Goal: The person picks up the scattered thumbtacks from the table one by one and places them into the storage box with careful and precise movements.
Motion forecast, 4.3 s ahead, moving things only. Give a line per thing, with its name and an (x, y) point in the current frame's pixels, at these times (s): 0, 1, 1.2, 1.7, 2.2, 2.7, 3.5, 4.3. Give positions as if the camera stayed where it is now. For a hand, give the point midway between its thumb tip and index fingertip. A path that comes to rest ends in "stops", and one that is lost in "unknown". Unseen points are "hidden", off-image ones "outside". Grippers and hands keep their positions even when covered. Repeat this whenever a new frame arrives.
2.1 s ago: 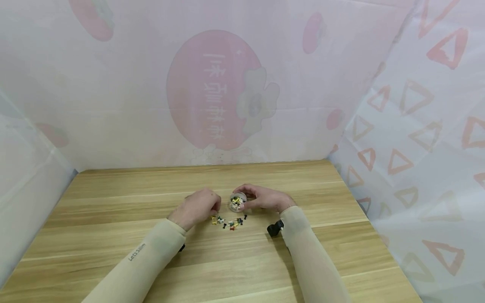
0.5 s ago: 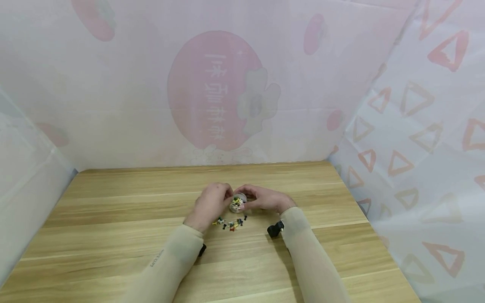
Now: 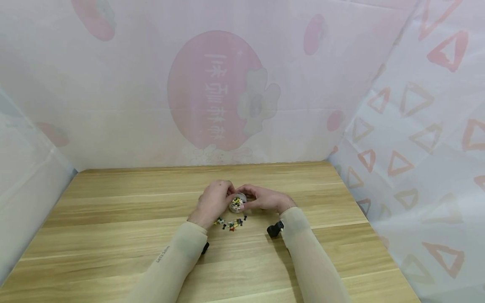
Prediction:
left hand: (228, 196) (205, 212) (204, 214) (204, 214) (212, 210) (222, 203) (230, 199) (213, 217)

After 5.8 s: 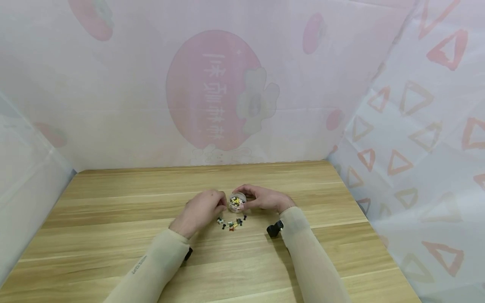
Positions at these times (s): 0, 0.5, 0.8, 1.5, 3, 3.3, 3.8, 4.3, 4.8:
white thumbtack: (223, 221) (223, 221) (223, 221) (223, 221) (223, 219) (225, 212) hidden hidden hidden
left hand: (219, 208) (227, 199) (228, 196) (220, 205) (217, 217) (219, 213) (225, 202) (227, 199) (218, 207)

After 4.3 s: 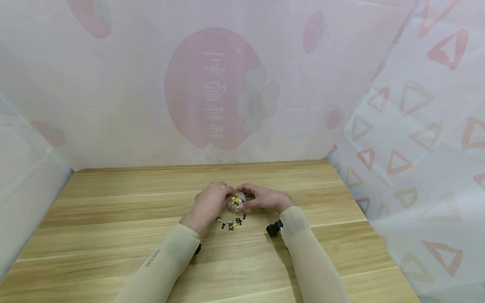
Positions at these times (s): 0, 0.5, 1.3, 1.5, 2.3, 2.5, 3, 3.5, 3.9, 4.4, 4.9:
green thumbtack: (217, 219) (217, 219) (217, 219) (218, 217) (225, 206) (230, 203) hidden hidden hidden hidden hidden
left hand: (226, 198) (217, 206) (213, 216) (213, 216) (219, 207) (222, 204) (227, 199) (220, 208) (216, 215) (216, 216) (223, 203)

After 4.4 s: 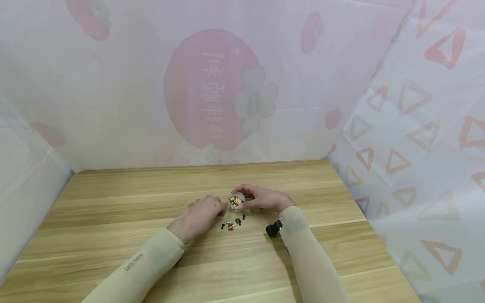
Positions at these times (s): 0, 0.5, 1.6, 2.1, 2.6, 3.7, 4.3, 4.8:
left hand: (216, 217) (222, 204) (221, 212) (217, 221) (217, 225) (227, 202) (228, 201) (224, 213)

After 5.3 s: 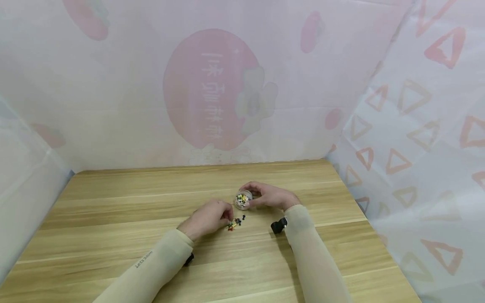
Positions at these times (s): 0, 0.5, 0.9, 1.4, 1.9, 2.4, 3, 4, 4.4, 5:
left hand: (223, 221) (223, 218) (228, 206) (234, 198) (231, 202) (225, 219) (223, 221) (231, 199) (233, 197) (228, 209)

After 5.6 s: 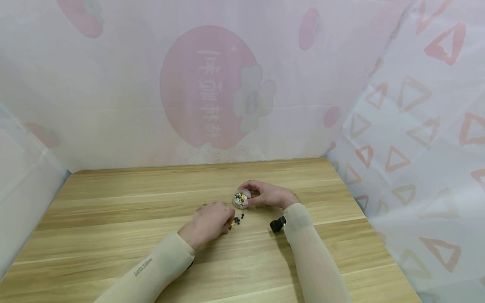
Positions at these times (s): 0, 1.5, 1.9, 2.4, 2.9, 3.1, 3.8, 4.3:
left hand: (222, 226) (221, 223) (222, 217) (227, 204) (231, 198) (230, 199) (229, 223) (230, 228)

